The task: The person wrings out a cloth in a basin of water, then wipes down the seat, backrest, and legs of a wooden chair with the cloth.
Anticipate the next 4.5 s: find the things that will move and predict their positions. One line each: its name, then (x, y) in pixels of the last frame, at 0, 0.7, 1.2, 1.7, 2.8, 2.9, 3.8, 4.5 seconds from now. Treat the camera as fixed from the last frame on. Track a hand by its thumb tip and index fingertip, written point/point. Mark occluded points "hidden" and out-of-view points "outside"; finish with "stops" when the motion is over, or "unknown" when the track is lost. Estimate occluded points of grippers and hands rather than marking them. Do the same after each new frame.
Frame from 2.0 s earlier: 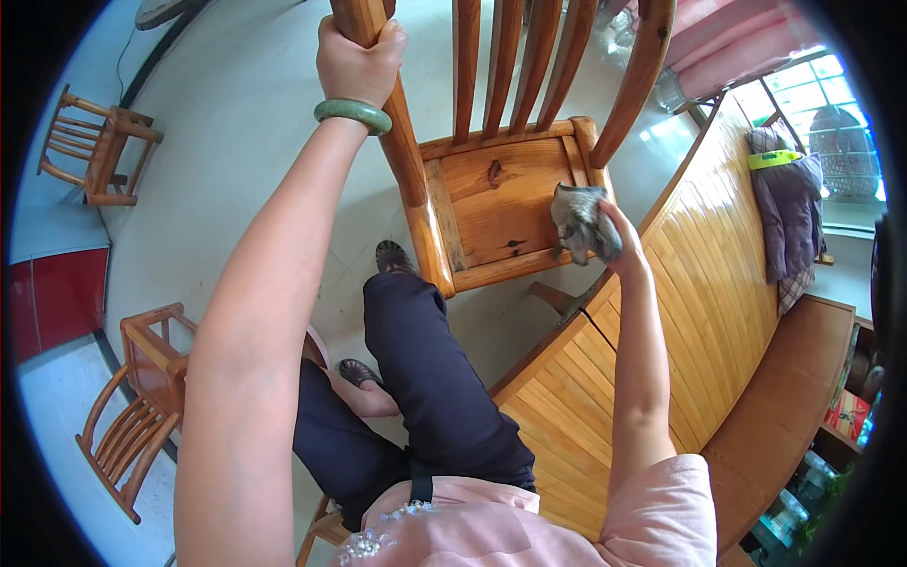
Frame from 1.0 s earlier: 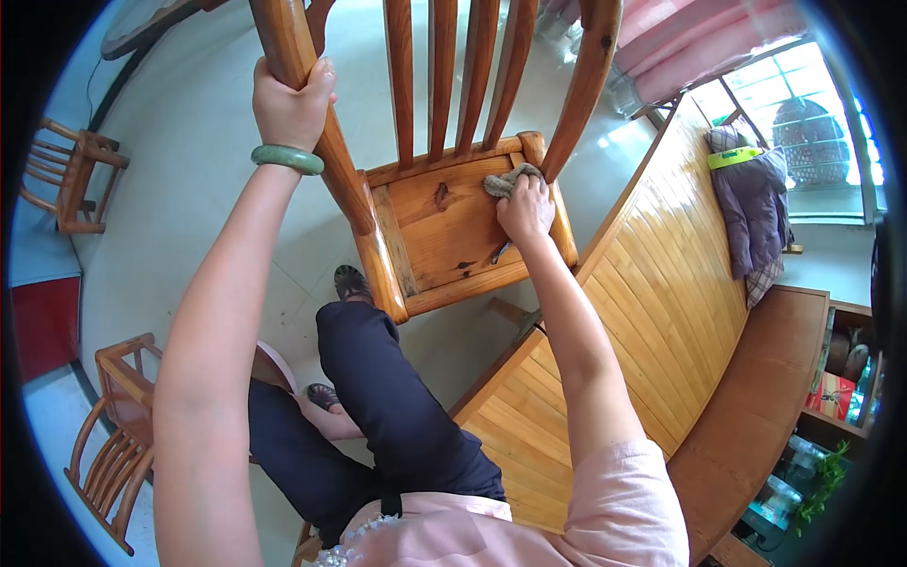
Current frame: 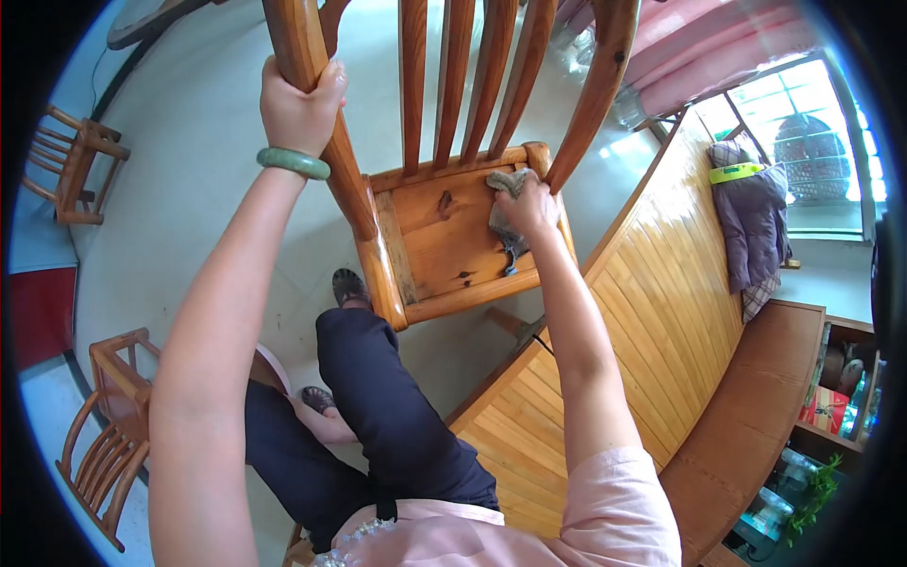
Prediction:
grey cleaning cloth: (509, 208) (508, 185) (512, 220) (509, 198) (520, 189) (519, 192) (505, 191) (515, 193)
right hand: (502, 193)/(533, 175) (502, 183)/(524, 178) (528, 206)/(537, 206) (532, 171)/(583, 172) (575, 218)/(568, 231) stops

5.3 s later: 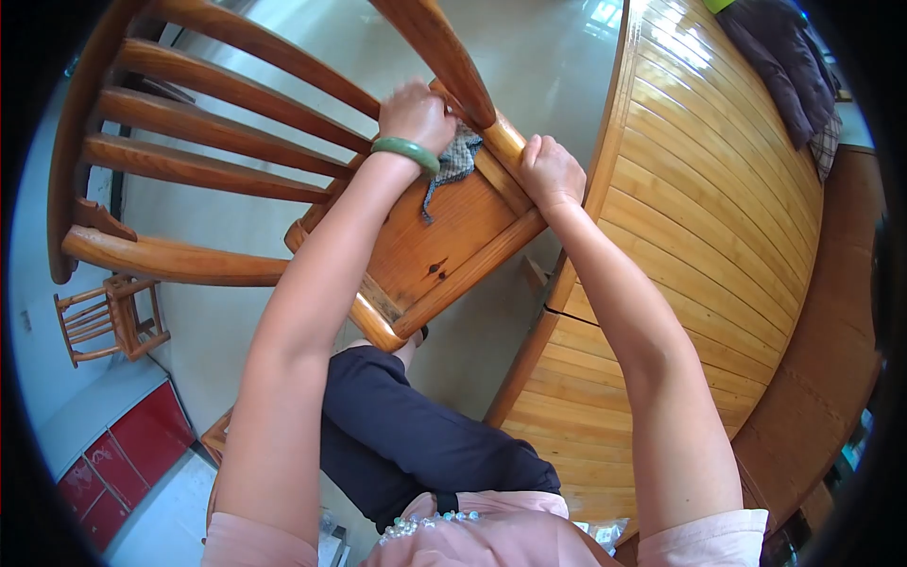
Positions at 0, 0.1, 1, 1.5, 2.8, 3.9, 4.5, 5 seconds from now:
grey cleaning cloth: (453, 153) (453, 156) (442, 152) (437, 165) (475, 226) (459, 218) (419, 156) (400, 147)
left hand: (447, 114)/(436, 117) (451, 129)/(441, 135) (442, 96)/(445, 89) (434, 112)/(433, 107) (525, 201)/(515, 207) (514, 240)/(518, 212) (459, 187)/(477, 171) (445, 145)/(433, 112)

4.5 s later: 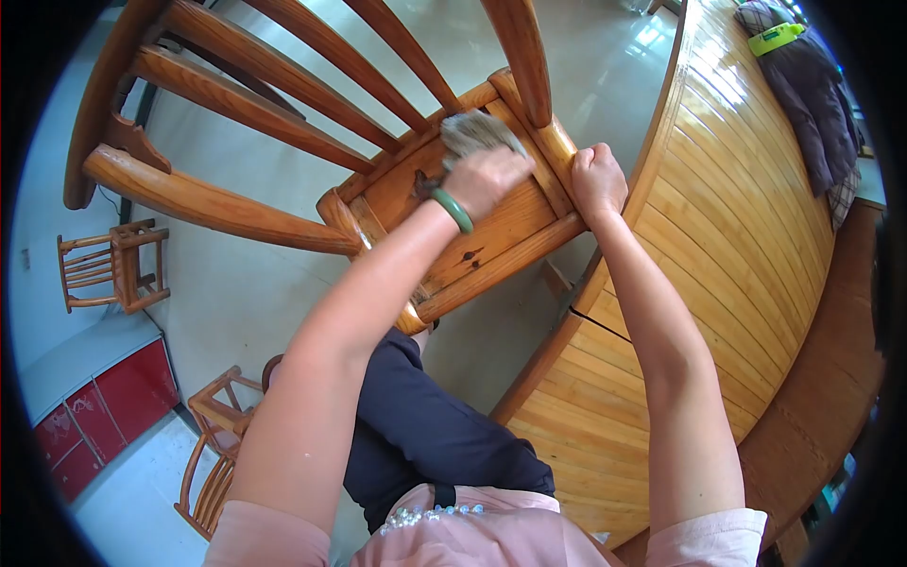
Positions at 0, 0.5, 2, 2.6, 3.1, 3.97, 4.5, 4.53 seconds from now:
grey cleaning cloth: (476, 142) (459, 130) (341, 205) (402, 269) (397, 293) (354, 254) (385, 291) (390, 293)
large slat-back wooden chair: (411, 156) (410, 154) (411, 156) (410, 152) (412, 151) (322, 219) (334, 226) (337, 224)
left hand: (508, 179)/(527, 167) (499, 137)/(492, 103) (386, 202)/(386, 165) (379, 285)/(367, 219) (217, 232)/(190, 233) (179, 160)/(180, 174) stops
right hand: (590, 150)/(591, 159) (590, 150)/(591, 159) (590, 150)/(593, 158) (588, 149)/(592, 156) (588, 151)/(594, 153) (369, 206)/(368, 198) (413, 254)/(405, 249) (419, 260)/(411, 255)

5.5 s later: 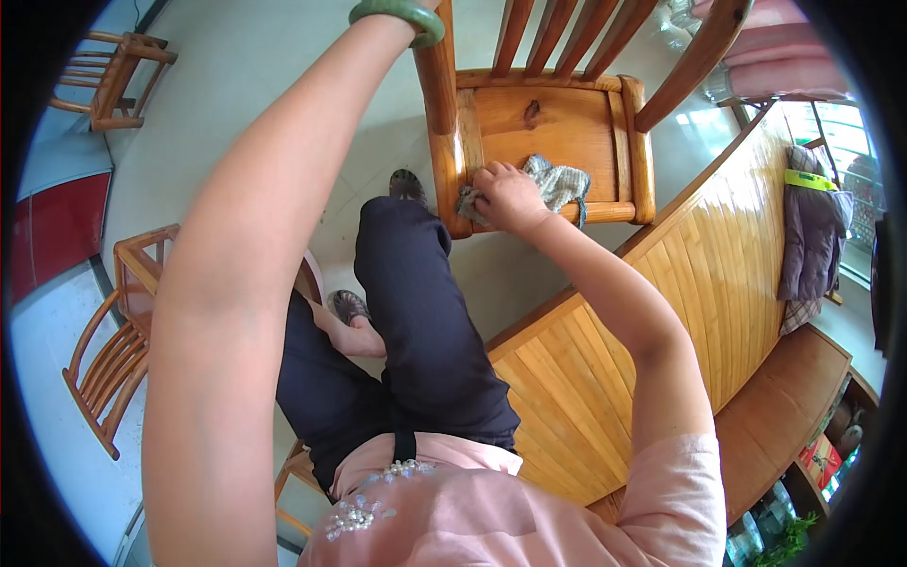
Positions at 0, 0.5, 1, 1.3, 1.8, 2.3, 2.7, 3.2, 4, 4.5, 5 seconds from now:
grey cleaning cloth: (539, 190) (514, 133) (507, 124) (517, 127) (500, 134) (530, 140) (523, 149) (501, 146) (569, 196) (645, 192) (622, 180)
large slat-back wooden chair: (536, 92) (550, 83) (546, 79) (552, 83) (551, 86) (553, 84) (550, 79) (549, 84) (555, 94) (543, 88) (539, 82)
right hand: (479, 201)/(480, 188) (469, 88)/(482, 88) (471, 91)/(476, 89) (467, 89)/(477, 90) (484, 94)/(493, 91) (465, 106)/(462, 95) (498, 108)/(496, 96) (474, 98)/(479, 91) (517, 220)/(515, 206) (650, 201)/(639, 189) (661, 165)/(656, 158)

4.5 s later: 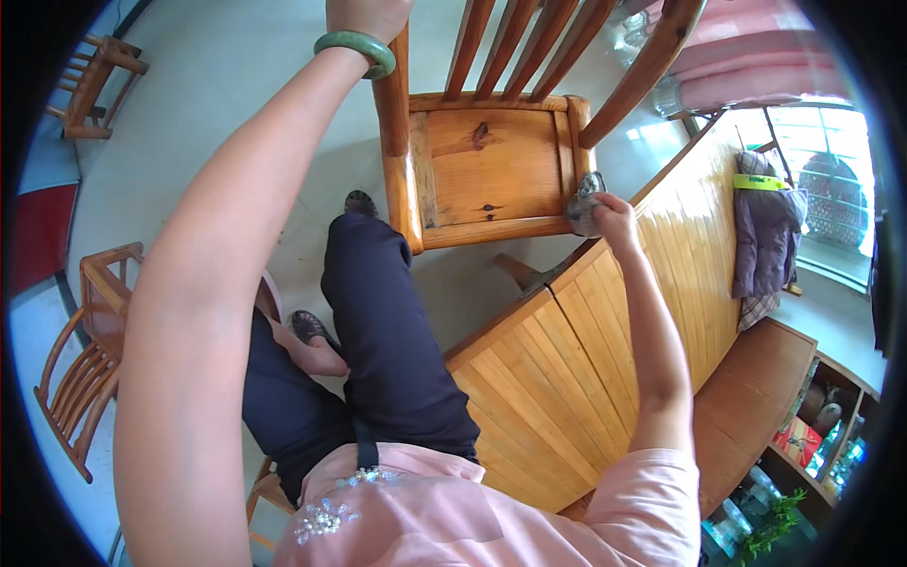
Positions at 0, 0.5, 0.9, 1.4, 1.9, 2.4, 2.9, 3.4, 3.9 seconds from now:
grey cleaning cloth: (585, 204) (562, 196) (509, 153) (500, 146) (501, 148) (501, 150) (500, 144) (500, 150) (497, 151)
right hand: (593, 213)/(583, 202) (603, 179)/(599, 172) (451, 134)/(453, 119) (434, 130)/(432, 116) (436, 115)/(445, 109) (438, 110)/(449, 111) (431, 113)/(433, 112) (442, 114)/(443, 111) (446, 112)/(454, 112)

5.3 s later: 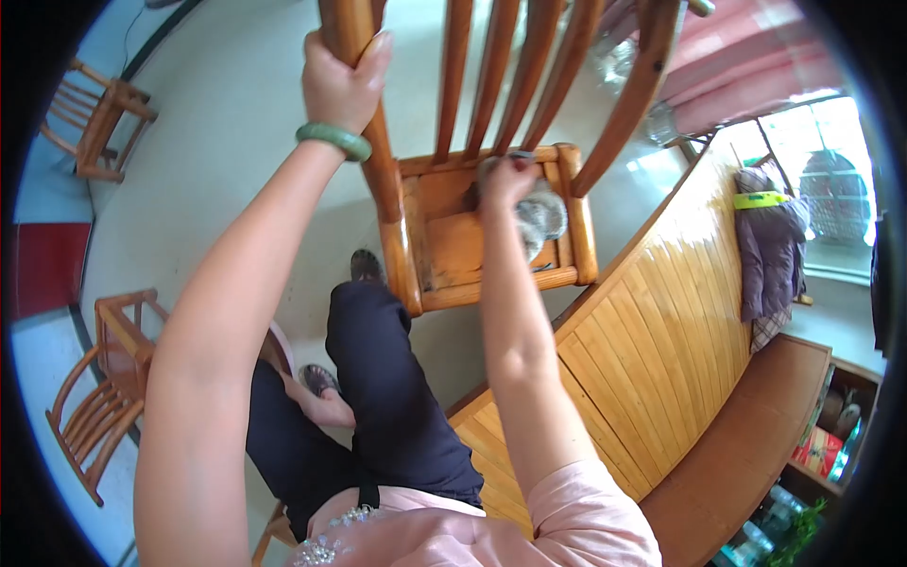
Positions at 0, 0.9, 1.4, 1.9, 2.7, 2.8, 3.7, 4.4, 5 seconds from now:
grey cleaning cloth: (531, 210) (509, 302) (523, 361) (689, 73) (565, 189) (564, 187) (487, 86) (382, 46) (376, 75)
left hand: (389, 35)/(354, 41) (209, 308)/(198, 296) (176, 382)/(169, 374) (188, 118)/(159, 63) outside outside outside outside outside
right hand: (503, 158)/(510, 157) (494, 348)/(490, 346) (572, 330)/(575, 330) (729, 55)/(738, 48) (609, 191)/(608, 190) (612, 188)/(611, 188) (578, 76)/(566, 62) (377, 75)/(376, 45) (406, 29)/(431, 2)

